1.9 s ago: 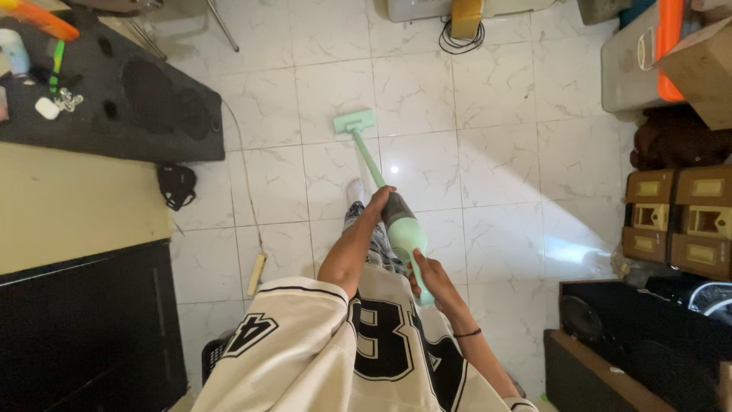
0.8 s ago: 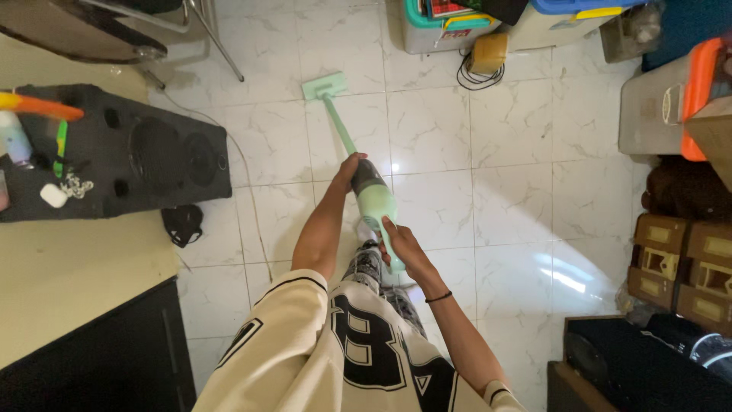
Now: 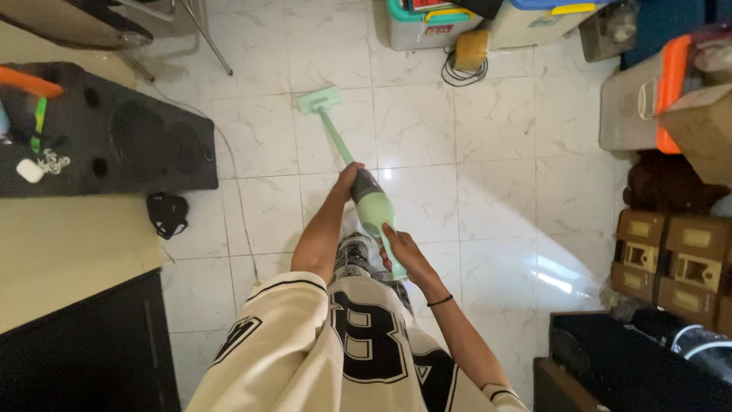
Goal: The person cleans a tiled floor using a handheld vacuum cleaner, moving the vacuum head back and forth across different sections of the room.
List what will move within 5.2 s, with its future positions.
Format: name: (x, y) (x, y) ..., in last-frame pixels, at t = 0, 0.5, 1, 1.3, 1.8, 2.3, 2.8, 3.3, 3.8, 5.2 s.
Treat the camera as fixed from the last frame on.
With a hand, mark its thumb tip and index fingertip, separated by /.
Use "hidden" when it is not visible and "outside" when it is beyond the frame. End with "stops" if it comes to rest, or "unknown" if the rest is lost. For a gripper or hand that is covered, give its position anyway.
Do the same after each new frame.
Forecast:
mint green stick vacuum cleaner: (364, 184) (409, 259) (430, 245) (430, 209) (410, 165) (391, 124) (368, 100) (331, 70) (305, 43) outside
left hand: (365, 160)/(369, 166) (406, 227)/(408, 231) (419, 215)/(423, 218) (418, 177)/(422, 182) (393, 145)/(400, 151) (375, 113)/(382, 119) (353, 93)/(362, 99) (314, 66)/(322, 67) (294, 46)/(304, 49) outside/(244, 1)
right hand: (385, 223)/(379, 246) (441, 308)/(435, 329) (470, 287)/(469, 309) (471, 241)/(475, 267) (453, 184)/(460, 207) (437, 130)/(447, 150) (413, 92)/(425, 115) (365, 49)/(380, 71) (339, 7)/(357, 28) outside

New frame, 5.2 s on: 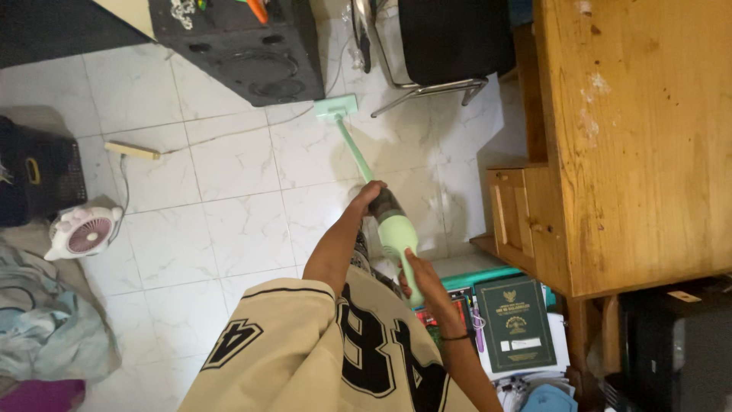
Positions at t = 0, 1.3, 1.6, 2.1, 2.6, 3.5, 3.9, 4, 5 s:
mint green stick vacuum cleaner: (384, 205) (404, 288) (392, 244) (391, 189) (380, 202) (281, 291) (307, 261) (312, 255) (315, 245)
left hand: (383, 181)/(387, 181) (414, 264)/(414, 265) (407, 228)/(406, 230) (412, 177)/(408, 177) (402, 189)/(401, 189) (314, 275)/(316, 277) (336, 244)/(328, 236) (343, 240)/(331, 239) (337, 237)/(333, 238)
right hand: (409, 249)/(399, 267) (406, 349)/(387, 357) (375, 292)/(356, 299) (370, 223)/(351, 228) (357, 237)/(337, 238) (235, 336)/(215, 335) (262, 303)/(242, 302) (268, 297)/(251, 292) (241, 284)/(246, 282)

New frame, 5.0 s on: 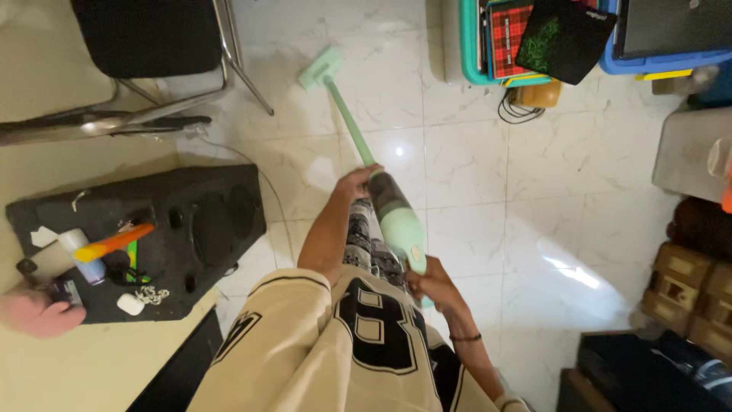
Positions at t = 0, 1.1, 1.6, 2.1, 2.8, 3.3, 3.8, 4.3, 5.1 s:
mint green stick vacuum cleaner: (385, 193) (384, 223) (368, 165) (372, 195) (370, 263) (362, 219) (362, 159) (370, 205) (371, 221)
left hand: (385, 166)/(386, 170) (395, 184)/(393, 188) (375, 128)/(375, 136) (376, 156)/(378, 164) (375, 220)/(375, 226) (372, 181)/(371, 190) (366, 128)/(369, 140) (376, 170)/(377, 179) (380, 194)/(381, 200)
right hand: (407, 278)/(407, 273) (380, 314)/(386, 311) (364, 239)/(367, 237) (377, 282)/(384, 270) (376, 338)/(376, 346) (358, 294)/(360, 300) (346, 228)/(351, 235) (361, 283)/(360, 287) (368, 296)/(370, 303)

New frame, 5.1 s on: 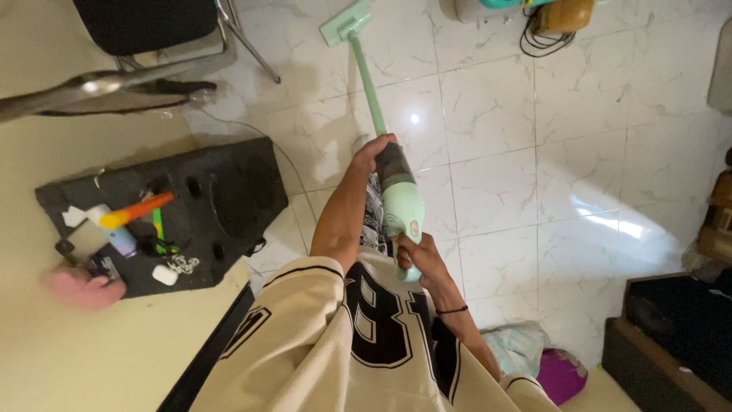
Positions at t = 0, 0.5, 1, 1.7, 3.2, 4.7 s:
mint green stick vacuum cleaner: (392, 164) (376, 89) (383, 124) (413, 236) (412, 164) (399, 58)
left hand: (399, 138)/(400, 145) (375, 62)/(380, 79) (383, 95)/(388, 107) (415, 191)/(417, 203) (412, 123)/(412, 132) (399, 35)/(397, 55)
right hand: (396, 238)/(399, 244) (378, 150)/(378, 158) (381, 190)/(386, 206) (416, 314)/(419, 323) (410, 239)/(414, 251) (397, 116)/(392, 126)

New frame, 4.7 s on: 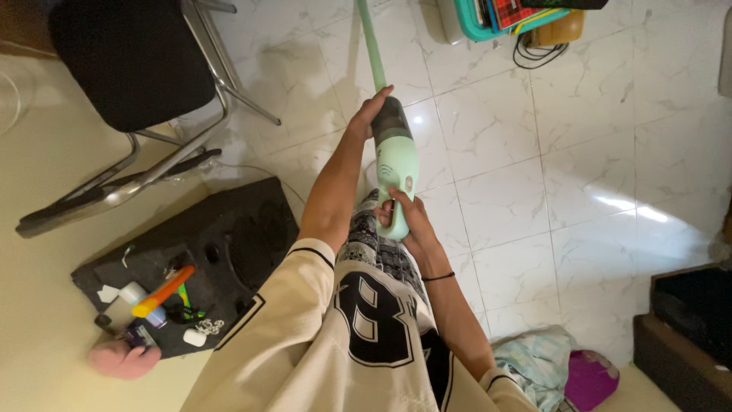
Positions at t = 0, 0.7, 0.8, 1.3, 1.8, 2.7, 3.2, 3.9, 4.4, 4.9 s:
mint green stick vacuum cleaner: (390, 119) (423, 225) (428, 243) (439, 265) (432, 194) (429, 160) (438, 241) (428, 200) (415, 128) (429, 171)
left hand: (388, 88)/(389, 102) (422, 185)/(419, 188) (427, 206)/(417, 197) (433, 221)/(427, 222) (419, 155)/(426, 159) (415, 121)/(427, 134) (428, 199)/(441, 210) (422, 190)/(435, 203) (409, 120)/(425, 136) (424, 163)/(441, 173)
right hand: (393, 189)/(389, 197) (427, 302)/(428, 307) (434, 322)/(433, 327) (445, 348)/(444, 351) (440, 277)/(440, 272) (440, 241)/(441, 239) (447, 322)/(446, 320) (431, 268)/(434, 267) (422, 199)/(424, 200) (441, 242)/(444, 243)

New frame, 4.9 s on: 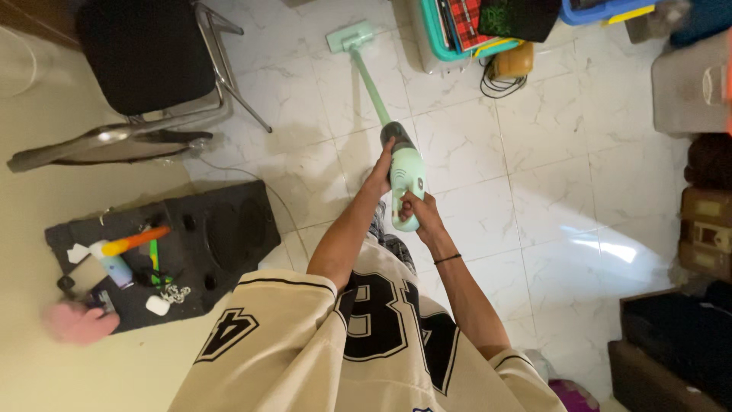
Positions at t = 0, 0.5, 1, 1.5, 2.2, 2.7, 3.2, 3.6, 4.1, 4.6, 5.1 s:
mint green stick vacuum cleaner: (396, 138) (423, 228) (451, 241) (484, 233) (543, 230) (543, 205) (537, 203) (557, 200) (534, 209) (471, 232) (456, 235)
left hand: (393, 137)/(409, 150) (409, 200)/(425, 212) (432, 204)/(440, 208) (452, 192)/(462, 200) (502, 203)/(518, 206) (496, 194)/(507, 189) (520, 196)/(504, 201) (556, 193)/(533, 204) (536, 202)/(518, 210) (471, 223)/(463, 230) (455, 228)/(449, 232)
right hand: (403, 198)/(406, 199) (434, 294)/(437, 295) (490, 317)/(491, 316) (549, 309)/(549, 305) (633, 282)/(635, 279) (642, 236)/(641, 234) (628, 217)/(629, 213) (644, 207)/(641, 201) (612, 216)/(610, 211) (538, 242)/(539, 237) (524, 241)/(524, 237)

